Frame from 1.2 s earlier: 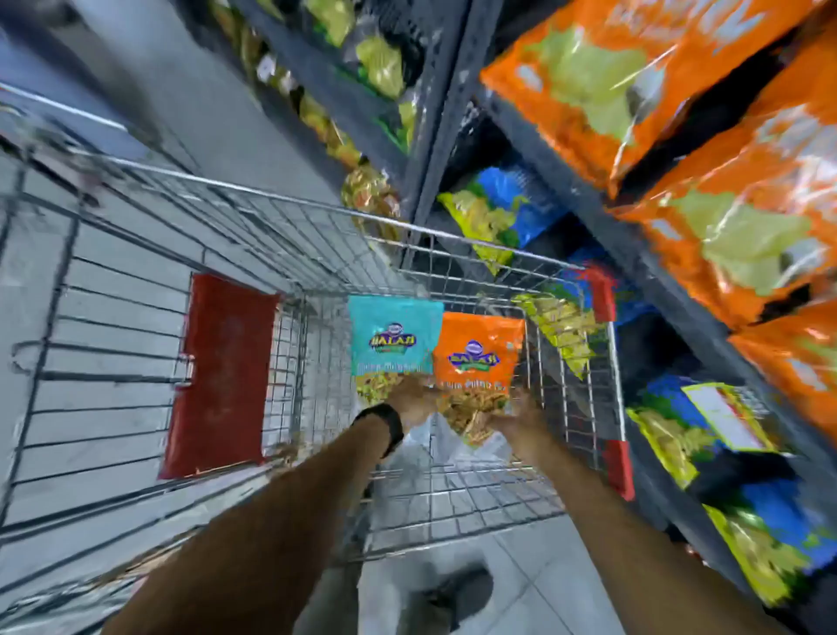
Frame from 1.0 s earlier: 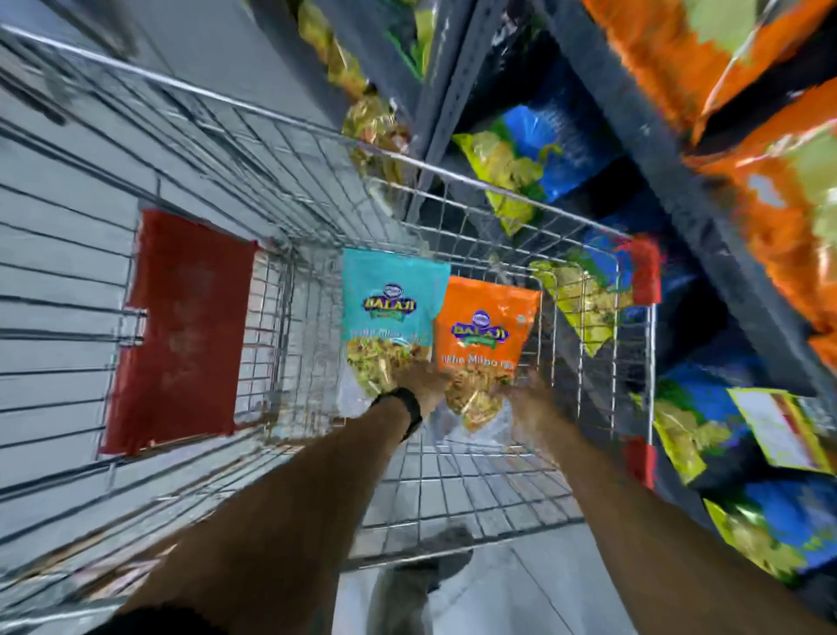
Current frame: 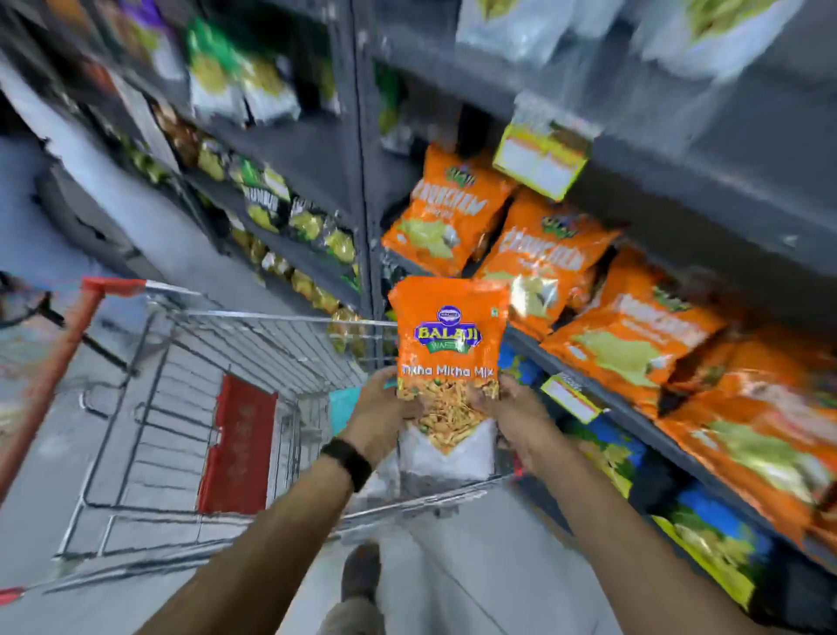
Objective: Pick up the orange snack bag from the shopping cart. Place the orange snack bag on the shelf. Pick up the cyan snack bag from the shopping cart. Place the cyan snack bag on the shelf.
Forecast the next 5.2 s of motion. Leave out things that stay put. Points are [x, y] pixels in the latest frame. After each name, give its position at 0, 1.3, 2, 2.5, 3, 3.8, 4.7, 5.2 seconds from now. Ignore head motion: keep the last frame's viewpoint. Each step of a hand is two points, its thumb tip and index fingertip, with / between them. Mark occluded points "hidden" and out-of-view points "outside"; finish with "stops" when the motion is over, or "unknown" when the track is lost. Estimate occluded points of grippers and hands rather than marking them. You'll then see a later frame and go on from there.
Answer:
orange Balaji Tikha Mitha Mix bag: [447, 377] outside outside stops
cyan Balaji Khatta Mitha Mix bag: [351, 426] [351, 426] [351, 426] [355, 431] [364, 439] [421, 257] outside outside
cyan Balaji Khatta Mitha Mix bag: [513, 20] [513, 20] [513, 20] [513, 20] [513, 20] [513, 20] [513, 20] outside
left hand: [429, 413]/[417, 377] outside [547, 355]/[551, 338] [314, 446]/[323, 446] [354, 467]/[351, 459] [398, 318]/[380, 269] [665, 22]/outside outside
right hand: [466, 394]/[468, 387] outside [616, 366]/[614, 342] [392, 472]/[394, 458] [369, 469]/[382, 455] [443, 349]/[466, 304] [716, 72]/[786, 2] [505, 9]/outside

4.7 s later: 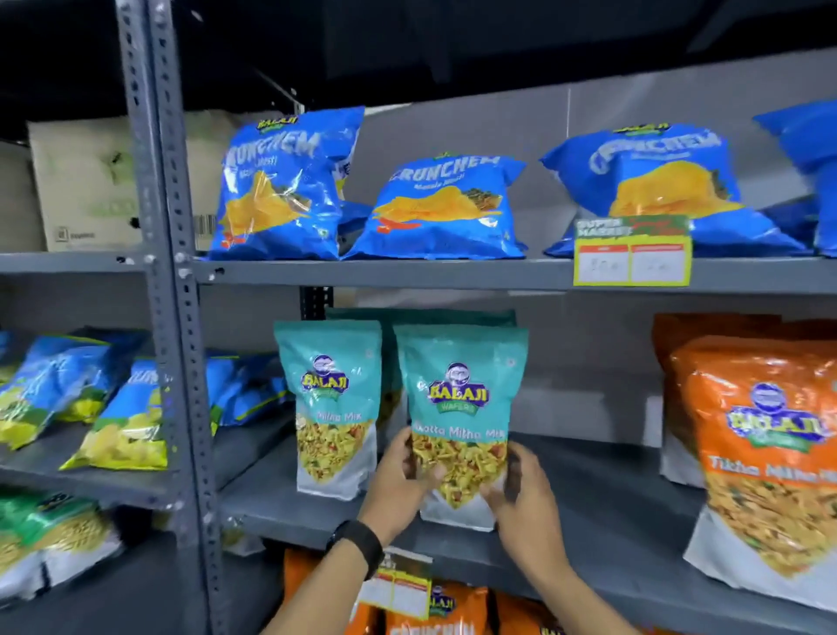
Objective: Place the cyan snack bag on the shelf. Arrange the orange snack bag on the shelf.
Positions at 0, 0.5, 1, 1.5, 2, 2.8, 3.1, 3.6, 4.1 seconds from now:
orange Balaji Tikha Mitha Mix bag: [772, 469] [772, 469] [772, 469] [772, 469] [772, 469] [799, 458] [794, 460] [814, 460] [814, 460]
left hand: [444, 470]/[429, 429] [309, 448]/[279, 418] [305, 457]/[303, 430] [434, 482]/[407, 432] [423, 484]/[406, 451] [805, 535]/[780, 489] [808, 538]/[771, 495] outside outside
right hand: [488, 492]/[500, 451] [336, 472]/[376, 417] [361, 482]/[379, 430] [476, 486]/[511, 446] [459, 491]/[477, 457] [829, 533]/[829, 500] [836, 545]/[832, 506] outside outside

